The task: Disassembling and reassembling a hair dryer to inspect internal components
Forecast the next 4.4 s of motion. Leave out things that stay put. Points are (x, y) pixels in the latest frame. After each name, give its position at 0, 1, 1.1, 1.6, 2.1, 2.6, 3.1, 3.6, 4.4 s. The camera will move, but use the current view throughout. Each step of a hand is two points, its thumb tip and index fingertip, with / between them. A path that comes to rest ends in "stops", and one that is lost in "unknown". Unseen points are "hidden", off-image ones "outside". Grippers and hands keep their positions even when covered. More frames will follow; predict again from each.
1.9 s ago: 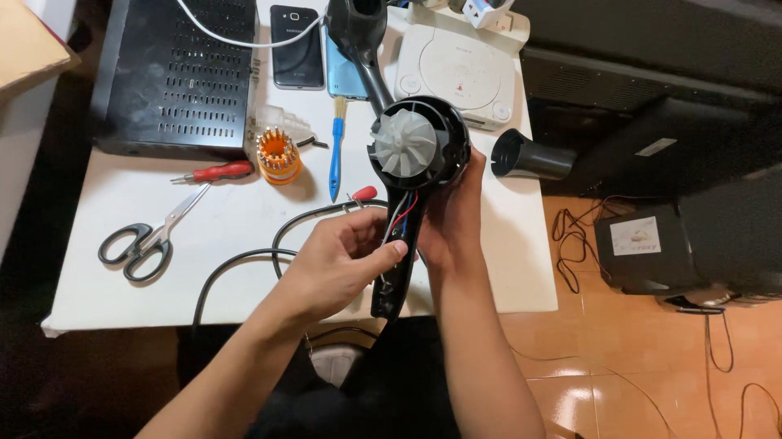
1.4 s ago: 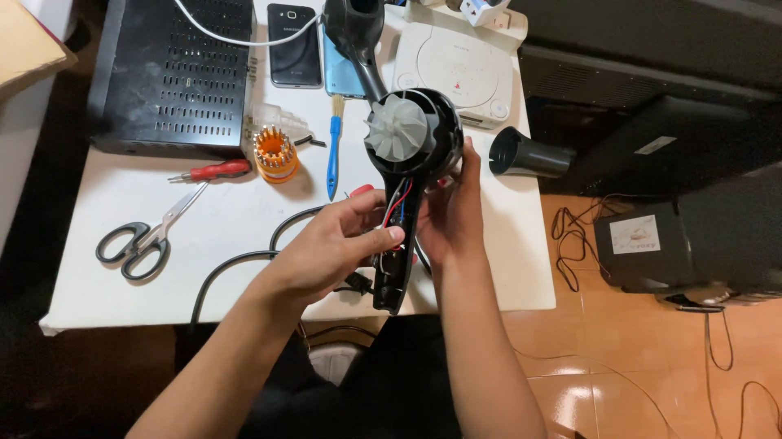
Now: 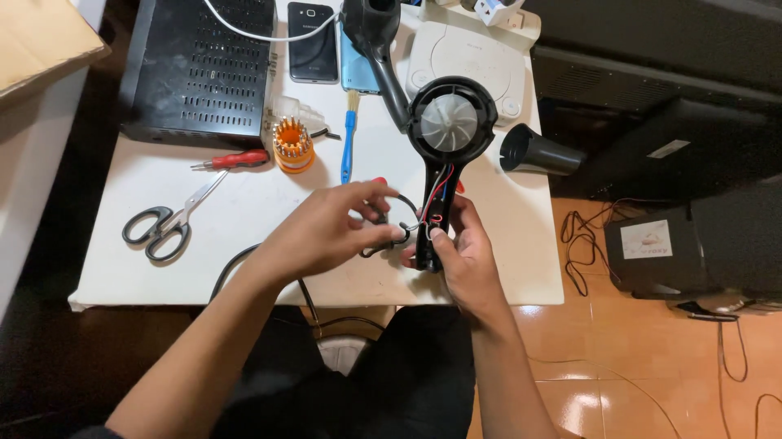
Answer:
black hair dryer body: (445, 159) (459, 150) (459, 151) (468, 146) (473, 142) (469, 140) (465, 142) stops
fan, motor and heater assembly: (448, 122) (483, 109) (484, 108) (500, 103) (513, 100) (503, 93) (497, 99) (496, 108) (502, 109)
black power cord with plug: (381, 241) (377, 266) (376, 265) (392, 255) (390, 251) (385, 249) (384, 246) (383, 253) (372, 253)
left hand: (397, 235)/(395, 201) (395, 272)/(396, 251) (395, 272)/(390, 249) (396, 262)/(389, 249) (382, 252)/(399, 241) (383, 252)/(393, 237) (393, 245)/(404, 225) (398, 251)/(398, 227) (385, 254)/(382, 224)
right hand: (434, 231)/(435, 205) (423, 218)/(438, 179) (422, 217)/(439, 180) (427, 211)/(445, 176) (430, 205)/(440, 169) (422, 218)/(429, 170) (426, 214)/(427, 171) (416, 229)/(423, 176) (405, 216)/(427, 166)

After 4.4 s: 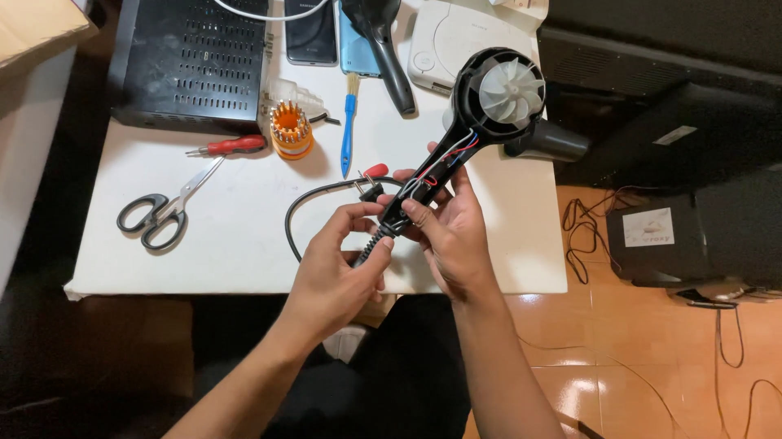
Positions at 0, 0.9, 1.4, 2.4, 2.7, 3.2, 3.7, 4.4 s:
black hair dryer body: (470, 134) (480, 128) (487, 134) (481, 131) (482, 131) (479, 133) (481, 138) (479, 131)
fan, motor and heater assembly: (510, 93) (522, 81) (534, 96) (530, 93) (528, 93) (528, 99) (541, 123) (526, 86)
black power cord with plug: (374, 243) (381, 231) (383, 229) (390, 215) (379, 213) (384, 219) (383, 231) (381, 217)
left hand: (387, 244)/(383, 213) (392, 233)/(389, 223) (391, 236)/(387, 226) (383, 219)/(382, 205) (382, 218)/(379, 196) (385, 230)/(381, 197) (392, 236)/(386, 214) (382, 228)/(379, 209)
right hand: (407, 205)/(431, 154) (422, 192)/(429, 151) (419, 192)/(430, 157) (414, 191)/(423, 160) (399, 203)/(420, 160) (409, 191)/(419, 160) (412, 192)/(422, 164) (410, 182)/(424, 158)

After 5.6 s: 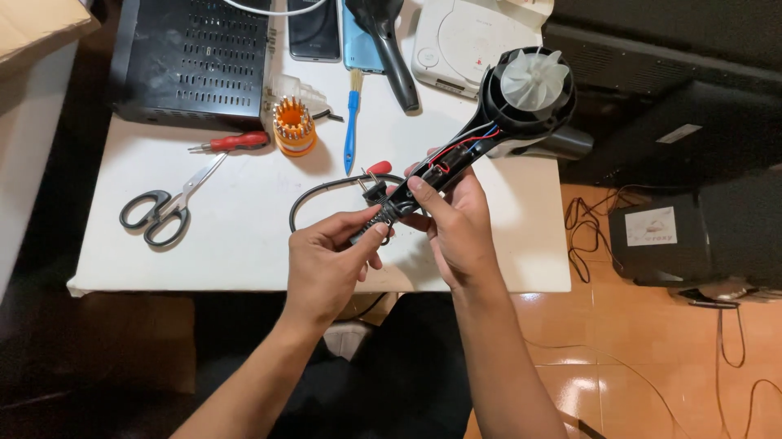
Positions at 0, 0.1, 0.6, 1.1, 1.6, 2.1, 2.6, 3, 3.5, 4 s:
black hair dryer body: (492, 127) (494, 123) (490, 124) (488, 127) (506, 140) (451, 137) (444, 120) stops
fan, motor and heater assembly: (533, 80) (536, 77) (535, 82) (530, 88) (554, 106) (445, 91) (422, 78) (438, 77) (448, 78) (442, 80)
black power cord with plug: (379, 221) (379, 218) (372, 228) (385, 230) (405, 237) (407, 276) (409, 257) stops
left hand: (384, 229)/(379, 203) (385, 227)/(381, 203) (394, 221)/(391, 201) (400, 218)/(396, 210) (417, 232)/(406, 224) (422, 131)/(435, 146) (420, 155)/(425, 135) (421, 146)/(428, 136) (429, 170)/(443, 135) (425, 175)/(437, 142)
right hand: (411, 177)/(428, 156) (414, 178)/(429, 154) (399, 211)/(423, 158) (403, 212)/(424, 162) (438, 186)/(440, 170) (404, 194)/(420, 177) (408, 186)/(421, 167) (414, 197)/(415, 178) (419, 199)/(429, 165) (419, 196)/(441, 155)

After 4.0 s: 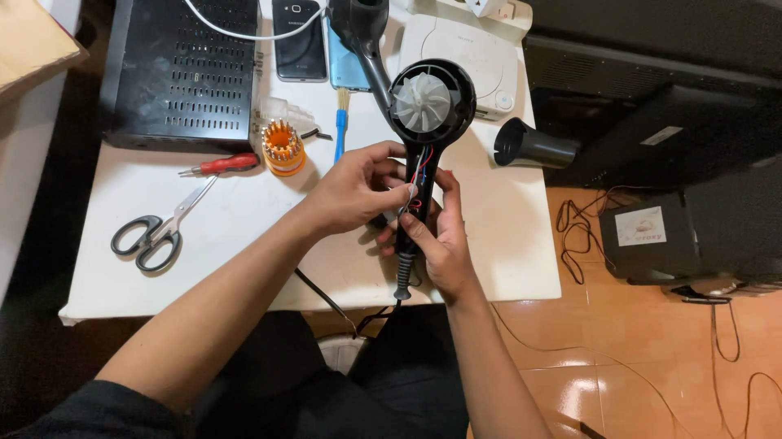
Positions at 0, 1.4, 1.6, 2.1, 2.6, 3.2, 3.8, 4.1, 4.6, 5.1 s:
black hair dryer body: (426, 141) (425, 148) (426, 146) (426, 147) (475, 161) (559, 154) (571, 162) (576, 164) (579, 168) (561, 154)
black plastic tube: (535, 145) (535, 145) (535, 145) (535, 145) (535, 145) hidden hidden hidden hidden (483, 116)
fan, motor and heater assembly: (424, 102) (421, 111) (423, 108) (420, 108) (493, 121) (578, 109) (590, 113) (596, 113) (600, 121) (583, 109)
black power cord with plug: (403, 276) (408, 280) (405, 280) (403, 278) (425, 293) (486, 286) (499, 291) (503, 290) (506, 292) (474, 283)
left hand: (412, 193)/(422, 161) (404, 180)/(412, 174) (417, 202)/(415, 177) (417, 197)/(411, 175) (417, 129)/(437, 135) (502, 160)/(493, 145) (489, 167)/(503, 153) (487, 167)/(494, 163) (493, 162)/(497, 166) (446, 122)/(430, 137)
right hand: (406, 215)/(427, 173) (418, 195)/(421, 176) (431, 198)/(425, 176) (410, 220)/(412, 172) (442, 230)/(460, 185) (519, 218)/(542, 175) (533, 217)/(546, 181) (536, 217)/(549, 185) (539, 222)/(553, 187) (513, 214)/(525, 181)

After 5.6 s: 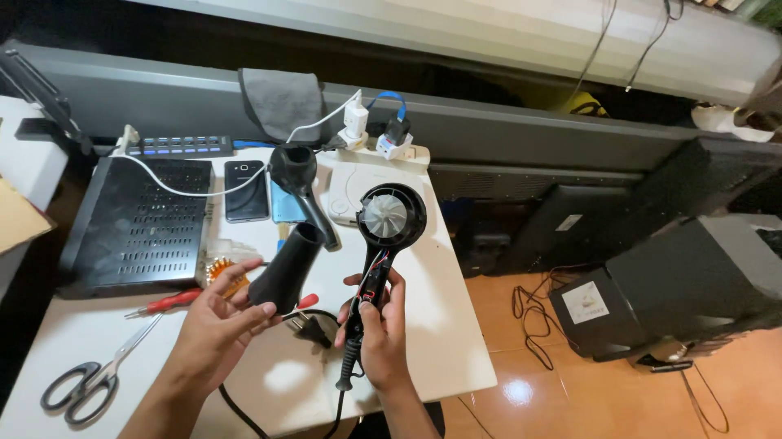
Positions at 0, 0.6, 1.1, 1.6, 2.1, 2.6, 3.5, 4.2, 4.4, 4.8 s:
black plastic tube: (286, 268) (299, 253) (262, 268) (254, 265) (295, 227) (310, 231) (260, 304) (322, 255) (326, 252) (302, 247)
fan, motor and heater assembly: (385, 216) (369, 221) (349, 231) (346, 231) hidden hidden (336, 235) (358, 232) (361, 230) (339, 230)
black power cord with plug: (348, 366) (340, 369) (338, 376) (339, 375) (339, 378) (335, 376) (338, 377) (345, 372) stops
left hand: (271, 311)/(260, 265) (329, 286)/(318, 257) (314, 294)/(281, 246) (296, 279)/(269, 263) (336, 229)/(308, 203) (346, 231)/(327, 208) (273, 291)/(286, 281) (339, 270)/(322, 227) (344, 258)/(324, 223) (291, 228)/(296, 201)
right hand: (363, 299)/(370, 273) (356, 303)/(365, 278) (350, 316)/(367, 281) (348, 318)/(368, 281) (347, 321)/(368, 282) (344, 321)/(381, 266) (349, 320)/(385, 269) (362, 313)/(398, 267) (361, 309)/(400, 265) (353, 314)/(388, 265)

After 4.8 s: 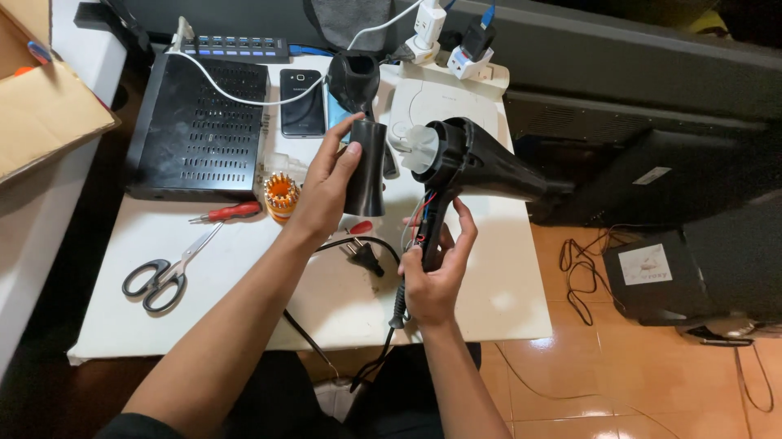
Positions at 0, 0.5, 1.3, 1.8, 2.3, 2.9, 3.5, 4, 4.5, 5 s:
black hair dryer body: (464, 173) (450, 171) (442, 182) (446, 168) (433, 163) (466, 178) (458, 177) (455, 184) (462, 191) (462, 181)
black plastic tube: (367, 168) (353, 153) (355, 162) (296, 105) (372, 103) (510, 99) (379, 151) (407, 156) (454, 135) hidden
fan, motor and heater assembly: (422, 149) (396, 154) (419, 164) (372, 159) (335, 190) (384, 226) stops
black power cord with plug: (400, 305) (397, 311) (403, 321) (397, 327) (393, 353) (409, 318) (423, 312) stops
left hand: (352, 146)/(359, 115) (333, 145)/(338, 103) (336, 140)/(349, 117) (275, 105)/(280, 70) unknown
right hand: (412, 250)/(458, 200) (406, 252)/(445, 199) (409, 261)/(453, 205) (397, 261)/(425, 209) (397, 260)/(403, 213) (412, 255)/(443, 204) (434, 253)/(464, 199) (428, 254)/(455, 201) (436, 252)/(461, 201) (439, 259)/(463, 202)

